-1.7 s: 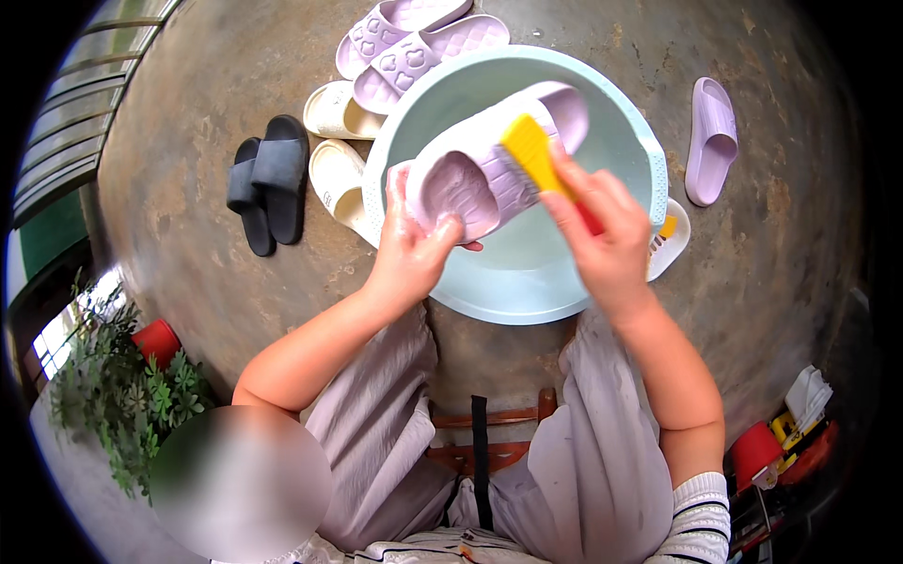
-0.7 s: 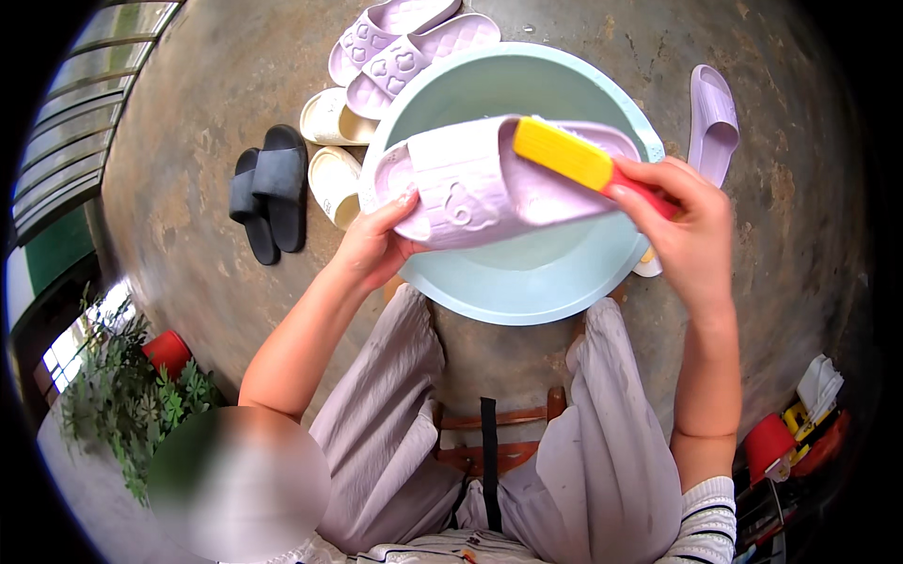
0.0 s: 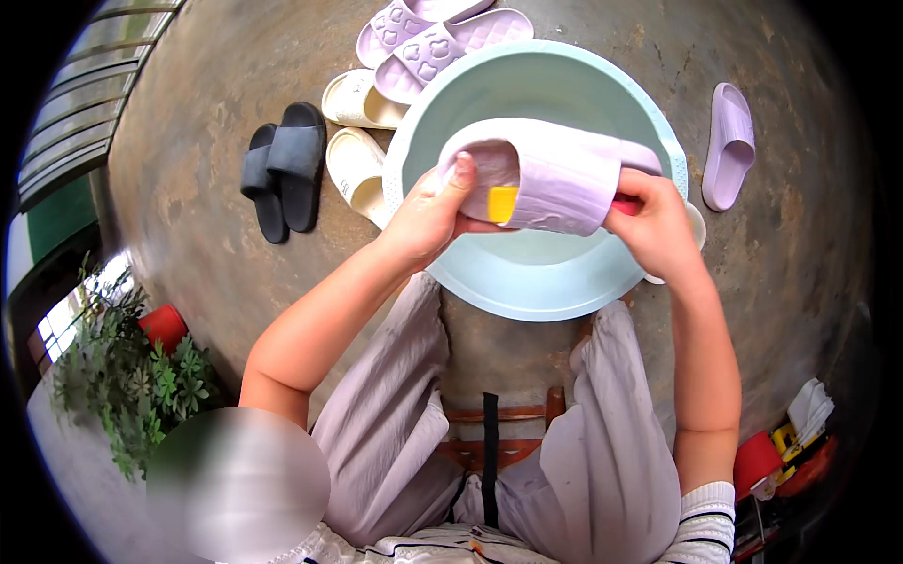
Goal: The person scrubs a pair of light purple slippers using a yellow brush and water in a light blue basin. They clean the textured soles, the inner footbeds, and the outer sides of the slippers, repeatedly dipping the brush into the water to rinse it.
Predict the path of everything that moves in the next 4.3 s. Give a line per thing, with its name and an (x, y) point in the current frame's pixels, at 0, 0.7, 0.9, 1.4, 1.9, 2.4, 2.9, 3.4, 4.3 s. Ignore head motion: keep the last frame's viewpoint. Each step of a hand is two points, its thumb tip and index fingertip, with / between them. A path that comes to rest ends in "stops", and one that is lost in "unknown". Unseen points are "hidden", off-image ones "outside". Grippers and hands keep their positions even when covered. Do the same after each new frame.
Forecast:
light purple slipper: (547, 175) (550, 172) (548, 170) (539, 192) (555, 184) (549, 188) (505, 161) (471, 92) (459, 103)
yellow scrub brush with red handle: (564, 204) (571, 207) (582, 190) (616, 180) (579, 179) (556, 221) (611, 192) (578, 164) (545, 188)
left hand: (462, 144)/(499, 151) (446, 135)/(502, 142) (453, 134)/(502, 142) (460, 149)/(504, 162) (490, 150)/(527, 160) (476, 175)/(514, 178) (389, 145)/(441, 139) (452, 207)/(468, 122) (429, 112)/(506, 107)
right hand: (592, 204)/(587, 192) (602, 210)/(599, 196) (613, 199)/(614, 184) (624, 188)/(628, 179) (615, 187)/(614, 180) (596, 221)/(589, 207) (629, 204)/(632, 192) (606, 186)/(596, 179) (549, 235)/(545, 194)

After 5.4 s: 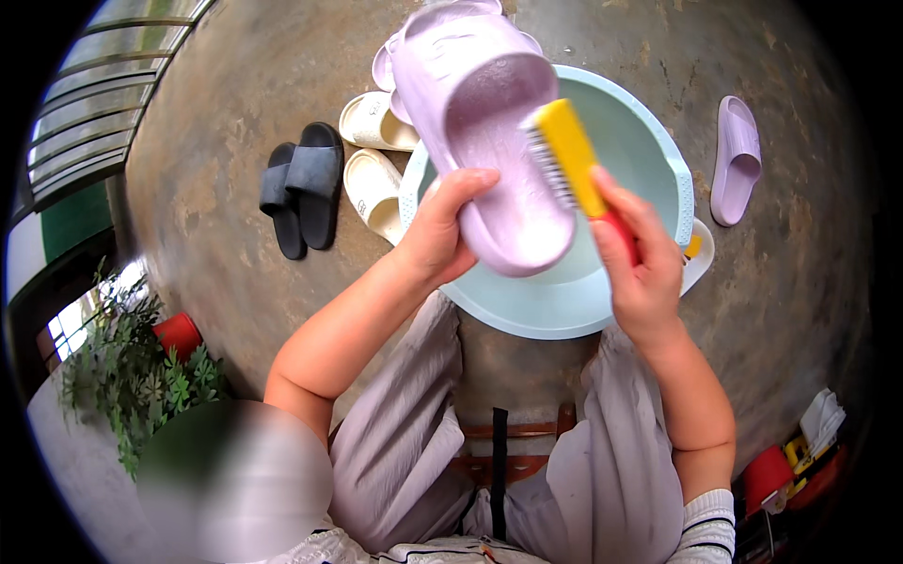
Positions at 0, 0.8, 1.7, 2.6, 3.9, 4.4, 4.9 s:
light purple slipper: (488, 141) (533, 168) (527, 175) (553, 268) (535, 235) (521, 226) (542, 224)
yellow scrub brush with red handle: (583, 180) (622, 171) (605, 182) (575, 257) (601, 262) (619, 241) (587, 267)
left hand: (488, 166)/(517, 140) (510, 199)/(532, 200) (506, 196)/(525, 203) (529, 248)/(545, 229) (532, 266)/(530, 252) (523, 255)/(537, 239) (532, 264)/(539, 254)
right hand: (592, 223)/(592, 177) (628, 204)/(634, 158) (613, 227)/(614, 182) (568, 334)/(575, 239) (587, 239)/(614, 247) (591, 229)/(639, 233) (569, 242)/(621, 241)

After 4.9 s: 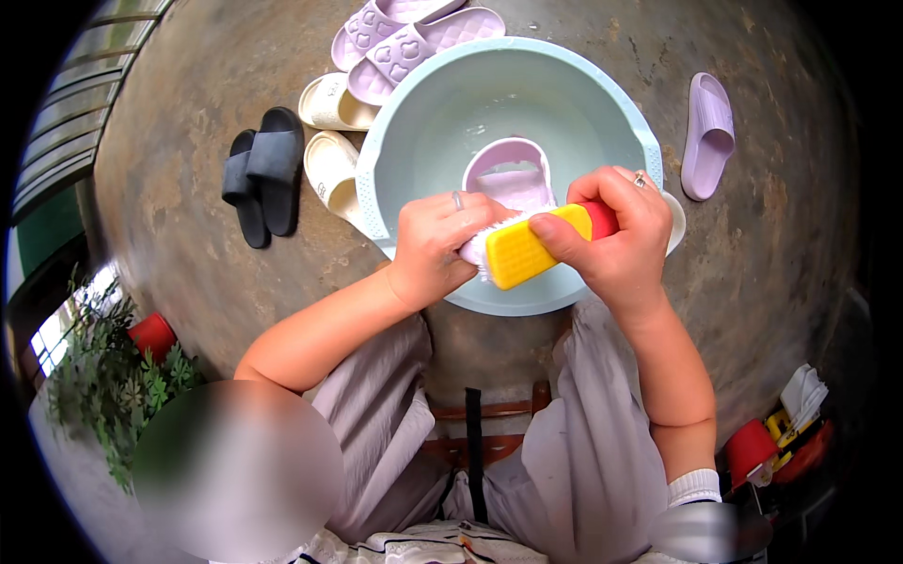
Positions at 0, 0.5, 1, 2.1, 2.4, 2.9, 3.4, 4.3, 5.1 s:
light purple slipper: (505, 197) (498, 197) (507, 210) (512, 144) (520, 165) (502, 132) (505, 159) (538, 188) (510, 204)
yellow scrub brush with red handle: (553, 240) (566, 235) (590, 221) (601, 146) (580, 171) (574, 162) (588, 221) (616, 120) (559, 203)
left hand: (497, 239)/(502, 228) (490, 240)/(487, 228) (494, 258)/(477, 245) (504, 179)/(503, 142) (519, 189)/(519, 152) (506, 178)/(515, 143) (487, 205)/(524, 168) (560, 201)/(551, 165) (515, 222)/(508, 215)
right hand: (533, 214)/(589, 213) (541, 212)/(586, 213) (568, 197)/(589, 214) (587, 170)/(611, 112) (595, 188)/(594, 138) (580, 190)/(585, 139) (602, 232)/(602, 176) (566, 144)/(580, 112) (571, 212)/(558, 170)

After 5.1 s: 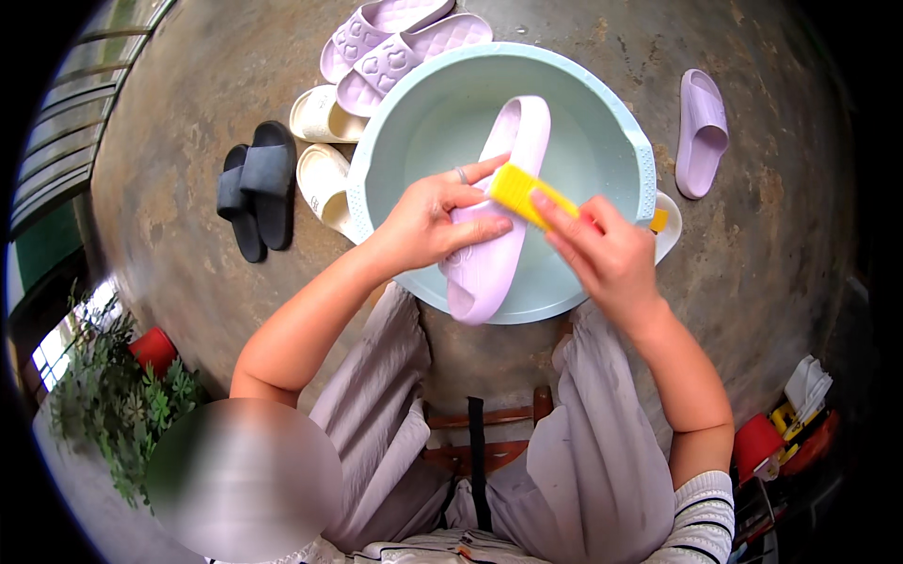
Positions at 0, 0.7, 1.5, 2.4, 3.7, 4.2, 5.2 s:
light purple slipper: (501, 211) (517, 203) (492, 218) (487, 206) (497, 209) (514, 185) (481, 186)
yellow scrub brush with red handle: (550, 209) (586, 157) (532, 218) (553, 179) (600, 169) (604, 162) (502, 228)
left hand: (506, 230)/(499, 223) (459, 191)/(506, 183) (483, 217)/(483, 140) (462, 195)/(472, 128) (458, 165)/(473, 135) (490, 241)/(450, 175) (467, 240)/(443, 172)
right hand: (562, 217)/(548, 175) (566, 180)/(575, 138) (556, 222)/(536, 186) (556, 222)/(538, 188) (567, 197)/(578, 155) (558, 177)/(566, 188) (528, 237)/(518, 204)

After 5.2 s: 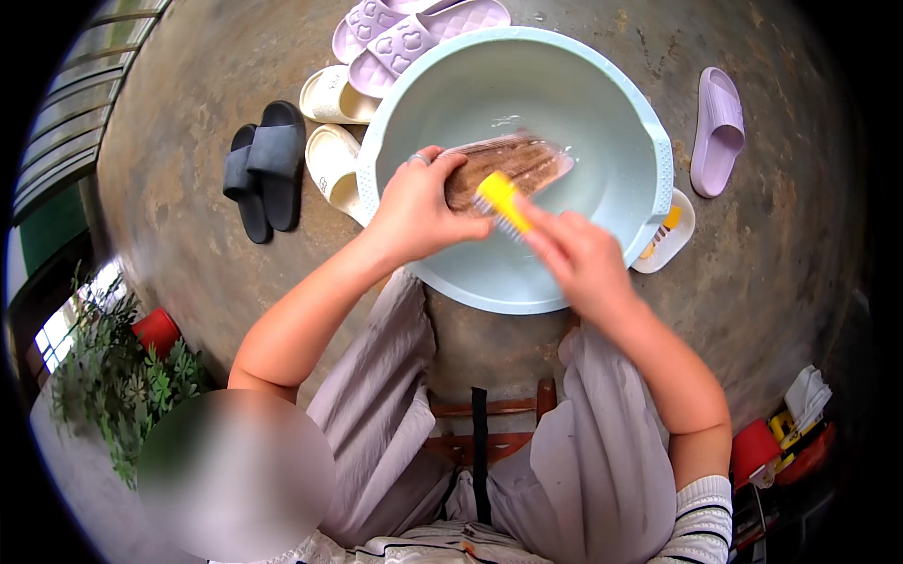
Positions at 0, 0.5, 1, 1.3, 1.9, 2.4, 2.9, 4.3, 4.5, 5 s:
light purple slipper: (497, 172) (473, 149) (483, 147) (488, 145) (487, 158) (502, 163) (490, 142) (515, 149) (510, 150) (518, 150)
yellow scrub brush with red handle: (516, 216) (555, 120) (566, 132) (489, 188) (546, 149) (525, 157) (491, 199) (551, 148) (537, 159) (720, 246)
left hand: (480, 226)/(458, 156) (458, 218)/(441, 131) (462, 218)/(459, 136) (471, 219)/(454, 116) (459, 194)/(425, 131) (453, 172)/(451, 144) (478, 207)/(442, 115) (487, 214)/(456, 126) (487, 210)/(452, 124) (498, 215)/(456, 124)
right hand: (543, 226)/(534, 192) (558, 149)/(562, 100) (554, 153)/(578, 119) (496, 210)/(490, 164) (549, 168)/(543, 136) (522, 186)/(513, 144) (503, 227)/(489, 175) (535, 174)/(537, 132) (535, 190)/(535, 150) (707, 264)/(721, 236)

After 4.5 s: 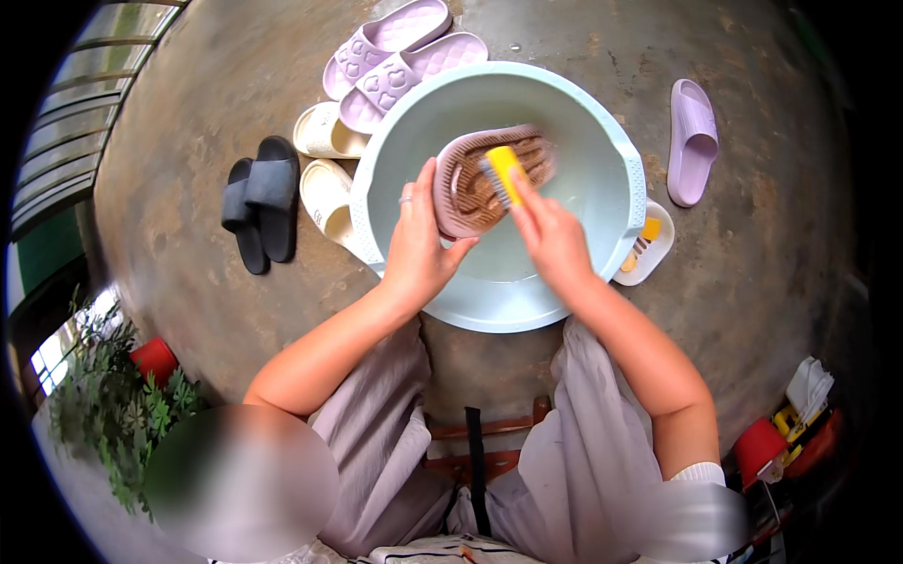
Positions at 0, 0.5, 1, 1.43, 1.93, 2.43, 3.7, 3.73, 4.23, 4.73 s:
light purple slipper: (488, 179) (495, 179) (510, 180) (500, 176) (508, 213) (499, 202) (491, 187) (492, 187) (481, 192) (481, 179)
yellow scrub brush with red handle: (514, 186) (697, 250) (627, 271) (662, 260) (528, 200) (512, 212) (488, 246) (492, 237) (503, 244) (510, 215)
left hand: (470, 237)/(433, 158) (479, 240)/(437, 158) (494, 231)/(459, 150) (483, 226)/(442, 149) (469, 231)/(461, 198) (460, 220)/(454, 187) (445, 198)/(442, 179) (448, 201)/(446, 187) (441, 209)/(446, 207) (458, 237)/(408, 174)
right hand: (514, 215)/(511, 177) (686, 269)/(697, 240) (627, 292)/(628, 268) (655, 275)/(666, 251) (526, 228)/(520, 196) (522, 228)/(521, 202) (507, 258)/(498, 224) (509, 254)/(501, 220) (515, 269)/(507, 236) (512, 241)/(512, 204)

